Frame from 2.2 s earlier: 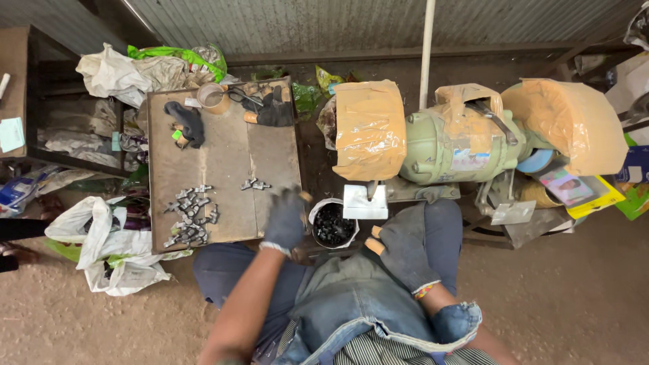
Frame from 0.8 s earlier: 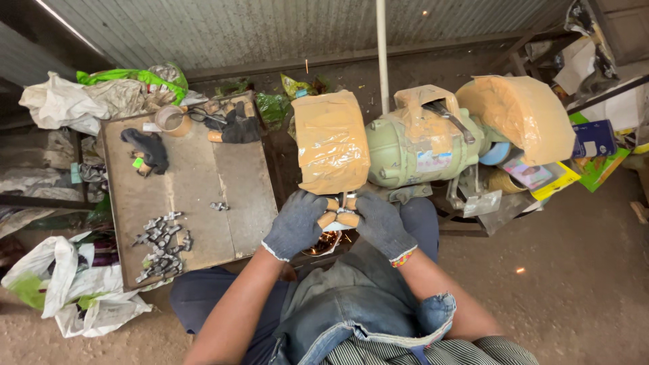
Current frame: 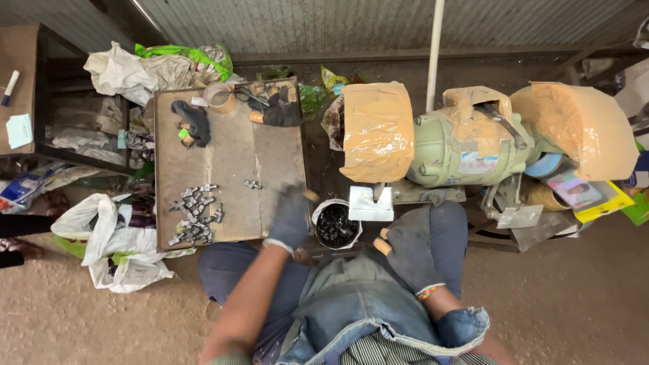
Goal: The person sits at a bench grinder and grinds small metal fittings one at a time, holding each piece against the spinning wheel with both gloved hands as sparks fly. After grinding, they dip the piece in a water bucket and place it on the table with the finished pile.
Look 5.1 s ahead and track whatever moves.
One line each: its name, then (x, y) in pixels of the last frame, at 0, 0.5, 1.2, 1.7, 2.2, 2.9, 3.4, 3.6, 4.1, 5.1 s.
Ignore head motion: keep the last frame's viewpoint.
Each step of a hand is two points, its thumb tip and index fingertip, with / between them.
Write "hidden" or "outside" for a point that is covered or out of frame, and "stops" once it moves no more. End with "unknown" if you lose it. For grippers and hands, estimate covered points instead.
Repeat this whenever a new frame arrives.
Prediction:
pile of small metal fittings: (196, 215) (196, 215) (196, 215) (196, 215) (196, 215) (199, 196) (249, 190) (271, 194) (275, 201) (275, 201)
small metal fitting: (253, 185) (330, 228) (378, 200) (370, 199) (375, 222) hidden hidden hidden hidden hidden
small metal fitting: hidden hidden hidden hidden hidden hidden (173, 227) (173, 227) (233, 220) (375, 204)
left hand: (306, 206)/(309, 179) (334, 226)/(333, 217) (372, 206)/(369, 191) (361, 203)/(359, 193) (365, 233)/(359, 221) (215, 190)/(171, 186) (260, 190)/(226, 173) (282, 194)/(260, 174) (212, 204)/(205, 190) (369, 211)/(363, 191)
right hand: (376, 243)/(382, 234) (361, 255)/(360, 235) (379, 210)/(384, 198) (371, 208)/(377, 196) (374, 231)/(386, 216) (374, 248)/(385, 233) (365, 247)/(376, 231) (366, 246)/(377, 230) (369, 245)/(378, 230) (379, 215)/(385, 202)

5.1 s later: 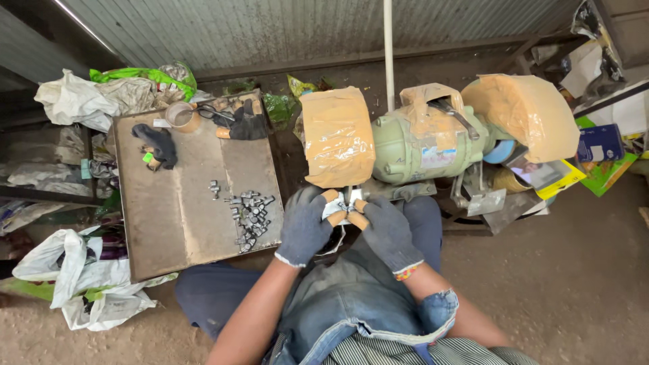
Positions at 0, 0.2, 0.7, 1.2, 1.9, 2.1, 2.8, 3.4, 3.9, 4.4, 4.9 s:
small metal fitting: (346, 207) (348, 202) (344, 201) (337, 238) hidden hidden hidden hidden hidden hidden hidden
small metal fitting: hidden hidden hidden hidden (334, 234) (347, 209) (341, 201) hidden hidden hidden hidden
left hand: (341, 214)/(332, 196) (343, 208)/(339, 196) (325, 209)/(328, 200) (330, 243)/(322, 230) (329, 237)/(338, 223) (339, 214)/(334, 195) (330, 209)/(327, 200) (271, 235)/(260, 220) (328, 248)/(320, 221) (344, 217)/(338, 195) (341, 205)/(339, 194)
right hand: (351, 217)/(356, 203) (350, 212)/(352, 198) (343, 211)/(349, 197) (347, 244)/(355, 222) (340, 254)/(341, 235) (352, 219)/(357, 204) (342, 209)/(348, 197) (347, 250)/(353, 238) (332, 250)/(331, 230) (351, 223)/(353, 209) (349, 211)/(352, 198)

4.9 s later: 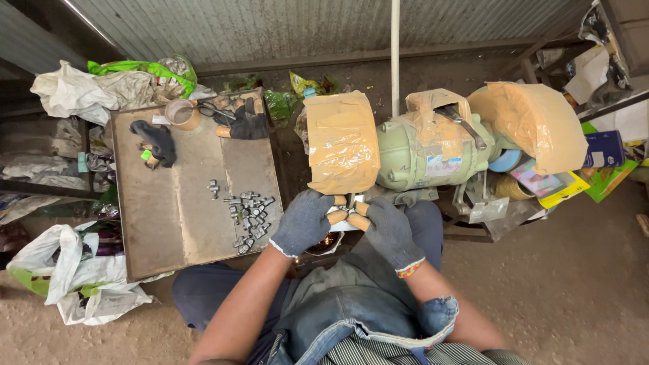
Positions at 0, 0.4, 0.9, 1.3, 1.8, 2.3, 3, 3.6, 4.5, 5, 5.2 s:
small metal fitting: (350, 209) (344, 208) (342, 250) hidden hidden hidden hidden hidden hidden hidden hidden
small metal fitting: hidden hidden hidden hidden (353, 230) (351, 210) (335, 216) hidden hidden hidden hidden
left hand: (343, 214)/(342, 203) (333, 215)/(332, 207) (330, 256)/(327, 244) (269, 232)/(271, 220) (345, 242)/(343, 228) (340, 216)/(337, 206) (326, 228)/(323, 216) (252, 226)/(235, 214) (277, 238)/(270, 218) (282, 238)/(280, 224) (284, 242)/(281, 224)
right hand: (351, 220)/(354, 206) (345, 217)/(350, 204) (349, 253)/(355, 239) (342, 264)/(348, 251) (353, 239)/(357, 226) (353, 220)/(356, 207) (345, 221)/(355, 211) (350, 259)/(355, 239) (340, 267)/(344, 248) stops

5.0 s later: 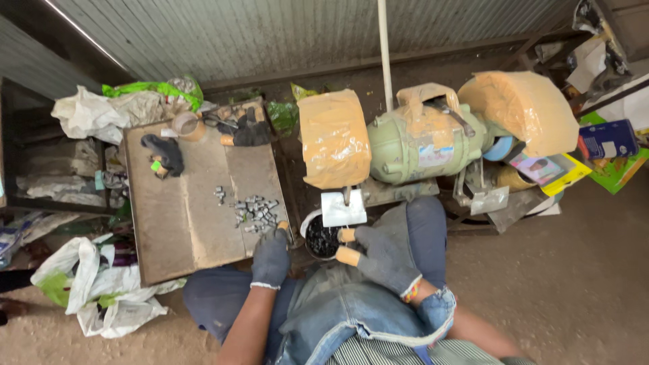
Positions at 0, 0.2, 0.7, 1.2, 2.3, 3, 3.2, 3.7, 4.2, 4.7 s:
small metal fitting: hidden (286, 237) (323, 240) (349, 203) (339, 243) hidden hidden hidden hidden hidden
small metal fitting: hidden hidden (268, 229) (268, 229) (268, 229) (343, 230) (348, 211) (347, 221) (349, 206) (349, 204)
left hand: (285, 237)/(282, 224) (287, 241)/(283, 223) (318, 249)/(313, 224) (343, 211)/(340, 197) (333, 252)/(330, 242) (335, 241)/(329, 223) (340, 227)/(333, 210) (340, 237)/(337, 222) (341, 209)/(335, 196) (342, 212)/(337, 203)
right hand: (339, 254)/(343, 236) (341, 256)/(346, 240) (341, 257)/(344, 230) (351, 216)/(356, 202) (349, 251)/(355, 239) (351, 232)/(347, 226) (354, 223)/(357, 212) (358, 230)/(358, 213) (350, 216)/(356, 202) (351, 213)/(349, 197)

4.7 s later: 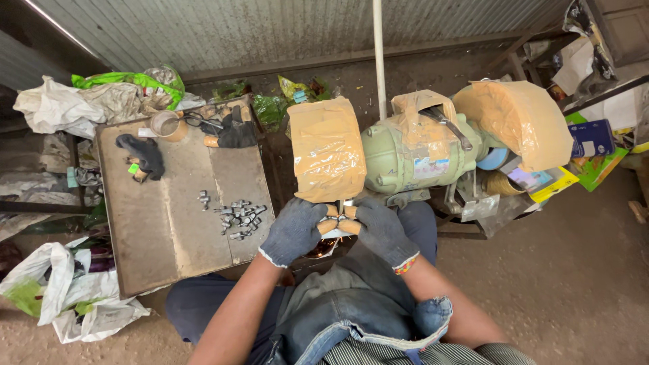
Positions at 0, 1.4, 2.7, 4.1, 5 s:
small metal fitting: hidden hidden (241, 245) hidden (337, 219)
left hand: (334, 225)/(329, 215) (270, 239)/(269, 217) (332, 224)/(329, 213) (240, 247)/(242, 230) (332, 224)/(331, 212)
right hand: (343, 225)/(341, 208) (348, 269)/(351, 253) (343, 228)/(345, 212) (333, 272)/(334, 253) (341, 227)/(344, 212)

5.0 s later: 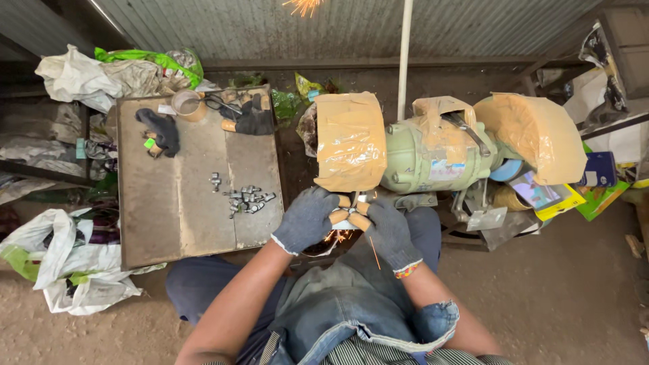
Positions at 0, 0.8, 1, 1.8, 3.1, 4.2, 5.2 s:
small metal fitting: (352, 209) (344, 237) hidden hidden hidden hidden hidden
small metal fitting: hidden hidden hidden hidden hidden (351, 212) (339, 206)
left hand: (344, 215)/(343, 203) (338, 248)/(338, 235) (287, 224)/(288, 209) (340, 229)/(342, 214) (327, 243)/(331, 225) (342, 228)/(339, 204) (332, 217)/(330, 208)
right hand: (352, 219)/(356, 205) (349, 242)/(358, 224) (344, 250)/(348, 236) (358, 225)/(364, 213) (347, 238)/(358, 229) (355, 223)/(361, 209) (343, 212)/(356, 204)

